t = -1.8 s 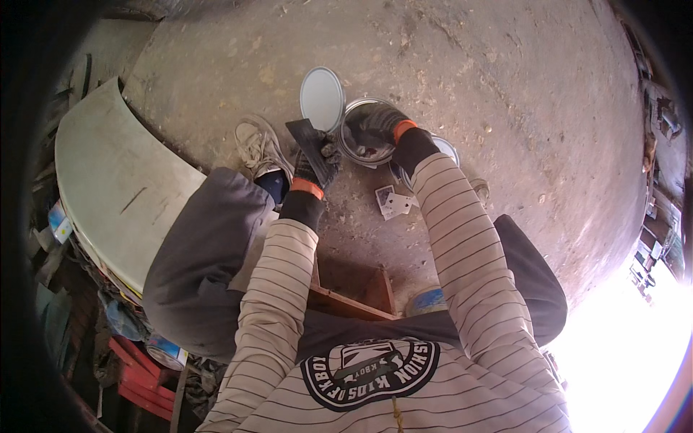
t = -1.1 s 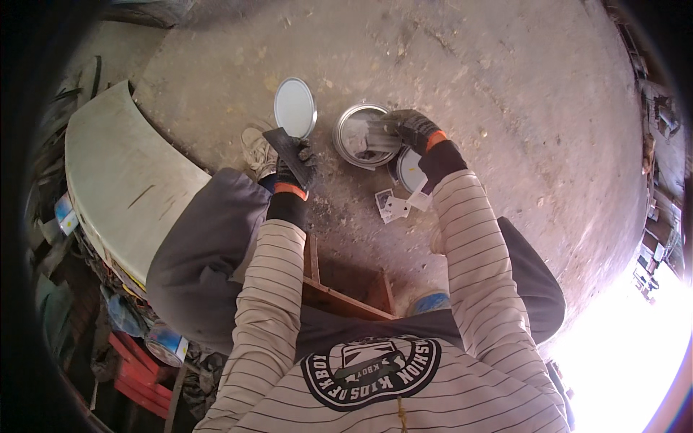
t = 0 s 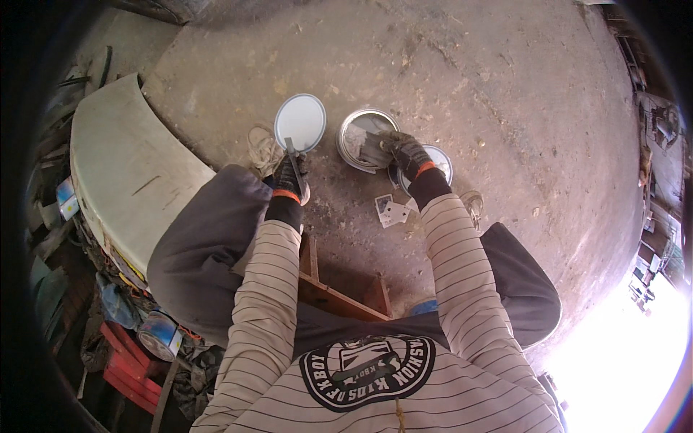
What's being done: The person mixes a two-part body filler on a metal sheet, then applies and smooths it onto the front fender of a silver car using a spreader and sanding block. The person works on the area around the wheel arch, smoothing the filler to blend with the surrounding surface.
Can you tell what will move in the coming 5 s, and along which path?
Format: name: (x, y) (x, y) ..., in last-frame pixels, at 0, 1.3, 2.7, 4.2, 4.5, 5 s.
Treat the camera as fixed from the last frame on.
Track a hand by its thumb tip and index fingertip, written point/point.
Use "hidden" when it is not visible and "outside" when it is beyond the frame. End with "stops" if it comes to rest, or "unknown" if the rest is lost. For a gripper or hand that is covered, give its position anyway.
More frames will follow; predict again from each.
round white can lid: (300, 122) (375, 143) hidden hidden hidden hidden
dark metal mixing sheet: (293, 162) (356, 152) (422, 368) (432, 333) (441, 327) (433, 330)
metal filler spreader: (375, 149) (493, 166) (457, 348) (532, 338) (474, 336) (459, 324)
left hand: (292, 149)/(291, 153) (347, 124)/(346, 141) (377, 377)/(385, 345) (380, 331)/(390, 303) (397, 319)/(402, 291) (378, 330)/(387, 305)
right hand: (379, 144)/(374, 136) (518, 200)/(512, 164) (473, 347)/(484, 370) (501, 354)/(510, 332) (460, 360)/(456, 308) (450, 323)/(447, 300)

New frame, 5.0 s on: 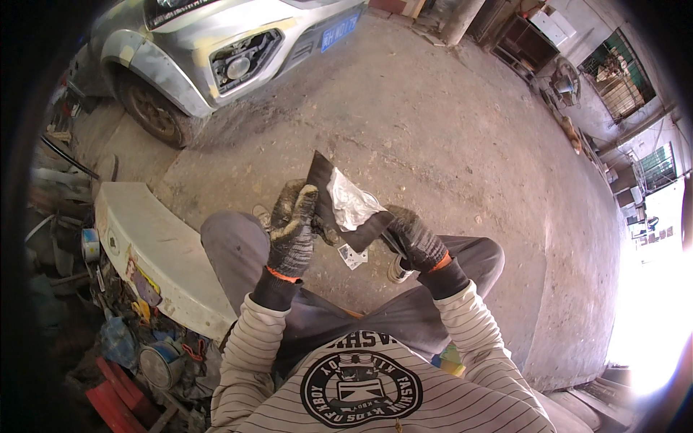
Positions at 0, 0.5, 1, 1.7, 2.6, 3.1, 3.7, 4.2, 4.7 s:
dark metal mixing sheet: (346, 202) (329, 197) (360, 241) (309, 191) (325, 175) (328, 176) (337, 180) stops
metal filler spreader: (388, 233) (387, 189) (340, 187) (265, 172) (279, 167) (282, 165) (291, 164) stops
white and purple hardener tube: (364, 218) (364, 218) (364, 221) (363, 225) (380, 200) (383, 203) (372, 196) (367, 198) (363, 200)
left hand: (310, 192)/(315, 192) (294, 193)/(302, 189) (330, 232)/(339, 221) (277, 182)/(280, 186) (306, 175)/(305, 174) (312, 176)/(310, 172) (315, 173)/(315, 175) (317, 180)/(318, 176) (319, 179)/(318, 179)
right hand: (375, 226)/(369, 219) (399, 195)/(397, 190) (360, 192)/(354, 196) (359, 221)/(381, 222) (370, 210)/(366, 205) (375, 206)/(372, 206) (370, 204)/(371, 192) (374, 205)/(369, 196) (369, 205)/(365, 200)

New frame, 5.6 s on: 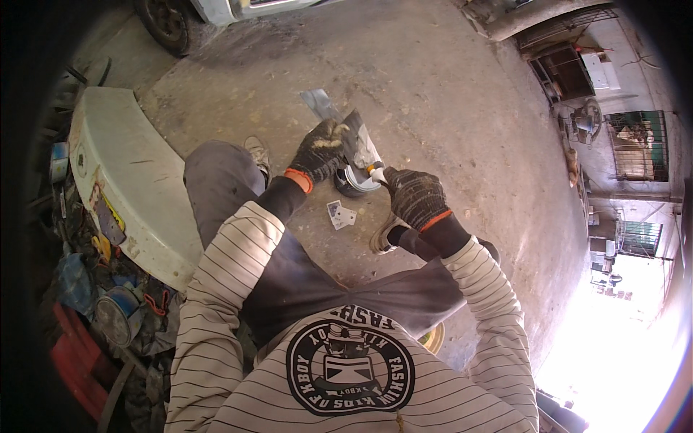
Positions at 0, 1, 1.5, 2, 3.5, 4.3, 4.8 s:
dark metal mixing sheet: (358, 145) (338, 150) (390, 217) (360, 197) (365, 190) (365, 174) (372, 170)
metal filler spreader: (321, 106) (298, 108) (402, 163) (390, 207) (381, 203) (425, 183) (397, 190)
white and purple hardener tube: (380, 176) (365, 177) (376, 180) (401, 188) stops
left hand: (349, 134)/(343, 132) (318, 135)/(313, 135) (363, 200)/(367, 187) (334, 175)/(334, 170) (346, 204)/(356, 178) (322, 179)/(329, 152) (343, 171)/(347, 161)
right hand: (384, 185)/(383, 179) (368, 178)/(376, 175) (403, 185)/(402, 171) (392, 245)/(393, 222) (393, 207)/(392, 203) (429, 214)/(431, 190) (416, 220)/(419, 193)

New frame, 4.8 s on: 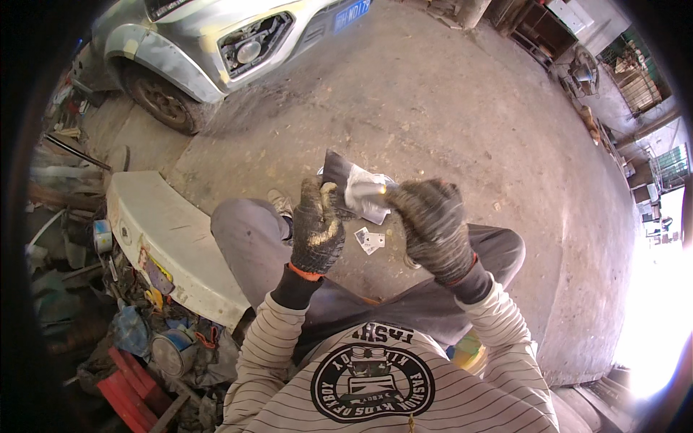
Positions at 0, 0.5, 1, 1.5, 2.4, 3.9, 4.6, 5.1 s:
dark metal mixing sheet: (355, 186) (339, 180) (354, 193) (355, 195) (357, 185) (348, 173) (364, 181) (342, 168)
metal filler spreader: (372, 195) (418, 173) (380, 196) (397, 191) (387, 175) (397, 175) (393, 172) (393, 195)
left hand: (330, 194)/(331, 185) (307, 199)/(305, 180) (349, 211)/(343, 204) (312, 203)/(316, 183) (316, 194)/(319, 176) (316, 190)/(313, 165) (326, 189)/(325, 165) (318, 179)/(313, 169)
right hand: (402, 217)/(390, 191) (428, 183)/(424, 170) (389, 194)/(389, 191) (407, 200)/(398, 187) (421, 196)/(403, 173) (404, 211)/(404, 178) (422, 195)/(408, 169) (404, 189)/(401, 187)

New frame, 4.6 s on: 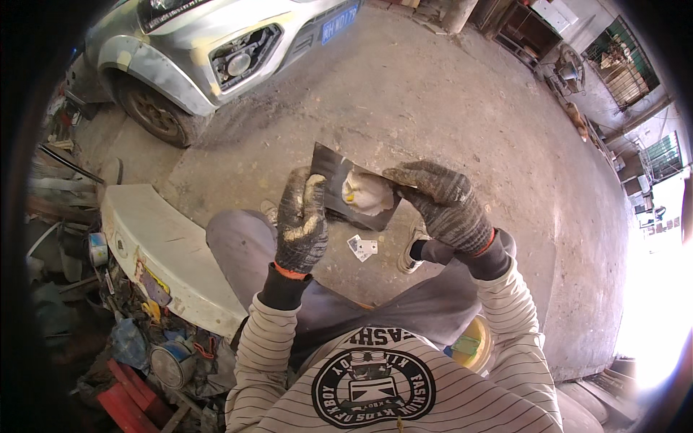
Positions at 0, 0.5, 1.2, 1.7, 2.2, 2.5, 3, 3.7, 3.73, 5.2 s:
dark metal mixing sheet: (354, 187) (332, 175) (351, 204) (340, 176) (349, 187) (324, 177) (341, 176) (299, 175) (301, 174) (351, 166)
metal filler spreader: (381, 176) (382, 200) (387, 163) (359, 198) (384, 173) (408, 161) (373, 189) (388, 187) (390, 189) (390, 195)
left hand: (317, 196)/(315, 173) (309, 186)/(304, 177) (309, 206)/(311, 184) (311, 191)/(310, 173) (311, 187)/(314, 178) (290, 187)/(291, 179) (326, 207)/(325, 186) (281, 172)/(277, 154) (281, 171)/(276, 152) (332, 183)/(327, 160)
right hand: (410, 198)/(395, 173) (393, 194)/(390, 192) (398, 179)/(392, 162) (396, 212)/(376, 188) (399, 192)/(388, 174) (421, 166)/(419, 153) (373, 186)/(378, 178) (391, 206)/(389, 190) (392, 207)/(391, 189) (401, 191)/(399, 188)

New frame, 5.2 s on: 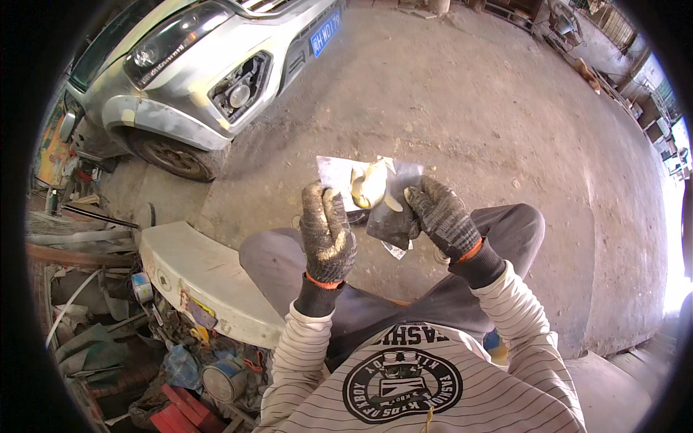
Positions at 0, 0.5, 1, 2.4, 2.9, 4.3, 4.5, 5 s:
dark metal mixing sheet: (349, 183) (362, 212) (342, 183) (354, 194) (358, 214) (367, 37) outside hidden
metal filler spreader: (395, 202) (410, 147) (367, 197) (386, 193) (383, 175) (443, 32) (452, 16) hidden
left hand: (334, 203)/(324, 183) (330, 218)/(327, 201) (327, 198)/(319, 180) (352, 214)/(344, 202) (322, 219)/(315, 200) (334, 51)/(331, 32) outside unknown
right hand: (405, 197)/(404, 194) (418, 157)/(412, 146) (405, 219)/(384, 194) (395, 186)/(396, 187) (403, 184)/(392, 170) (456, 37)/(449, 32) (465, 10)/(461, 15) unknown

